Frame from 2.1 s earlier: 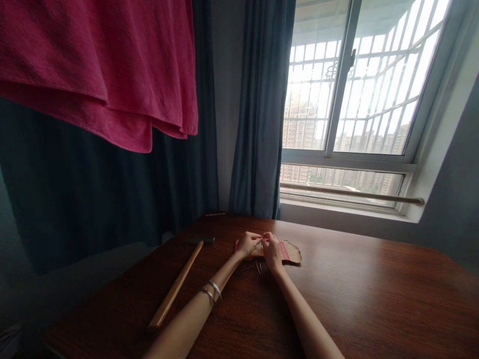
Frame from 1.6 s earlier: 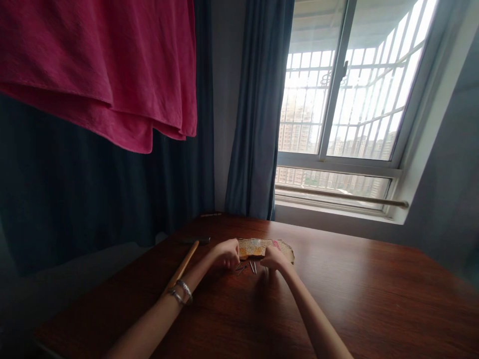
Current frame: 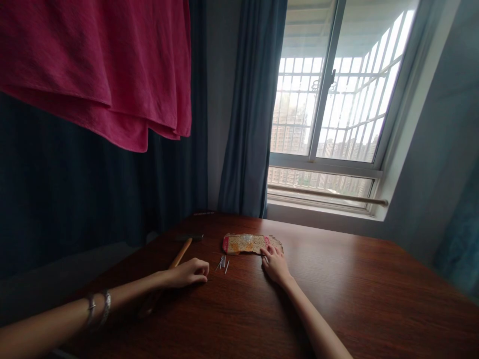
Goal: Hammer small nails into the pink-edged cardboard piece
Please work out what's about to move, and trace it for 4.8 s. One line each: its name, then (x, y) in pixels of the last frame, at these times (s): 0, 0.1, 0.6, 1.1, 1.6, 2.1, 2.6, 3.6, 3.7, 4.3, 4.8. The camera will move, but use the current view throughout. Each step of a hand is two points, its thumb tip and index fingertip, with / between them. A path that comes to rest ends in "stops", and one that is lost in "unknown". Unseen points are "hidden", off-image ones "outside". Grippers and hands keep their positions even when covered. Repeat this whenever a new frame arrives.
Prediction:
pink-edged cardboard piece: (252, 244) (252, 244) (252, 245) (257, 244) (257, 244) (266, 242) (305, 283) (297, 285) stops
left hand: (208, 280)/(204, 279) (209, 276)/(206, 276) (225, 245)/(225, 246) (256, 232)/(253, 237) (257, 233)/(251, 236) (262, 234)/(259, 235) (309, 268)/(304, 272) (294, 267)/(294, 271) (293, 267)/(292, 272) (291, 266)/(290, 265) (234, 261)/(232, 260)
right hand: (263, 258)/(261, 249) (264, 258)/(261, 249) (264, 257)/(260, 250) (264, 257)/(261, 248) (265, 256)/(262, 248) (281, 246)/(276, 236) (312, 263)/(312, 273) (306, 269)/(301, 268) unknown

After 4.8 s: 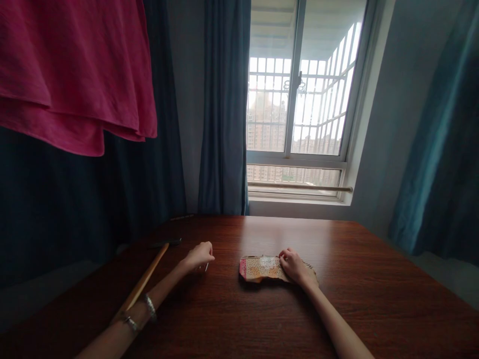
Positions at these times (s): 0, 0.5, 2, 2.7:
small metal nail: hidden (208, 262) (268, 248) (269, 253)
left hand: (213, 259)/(212, 258) (208, 263)/(204, 266) (269, 251)/(268, 252) (269, 255)/(269, 255)

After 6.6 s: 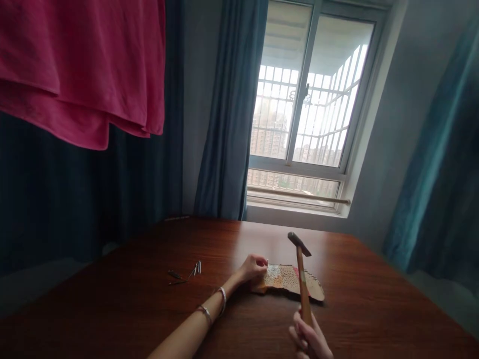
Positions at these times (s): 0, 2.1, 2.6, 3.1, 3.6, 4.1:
wooden-handled hammer: (304, 289) (285, 291) stops
right hand: (299, 318)/(294, 310) (287, 304)/(284, 287) (287, 299)/(286, 282) (286, 299)/(287, 284) (287, 300)/(286, 284) (288, 296)/(288, 282)

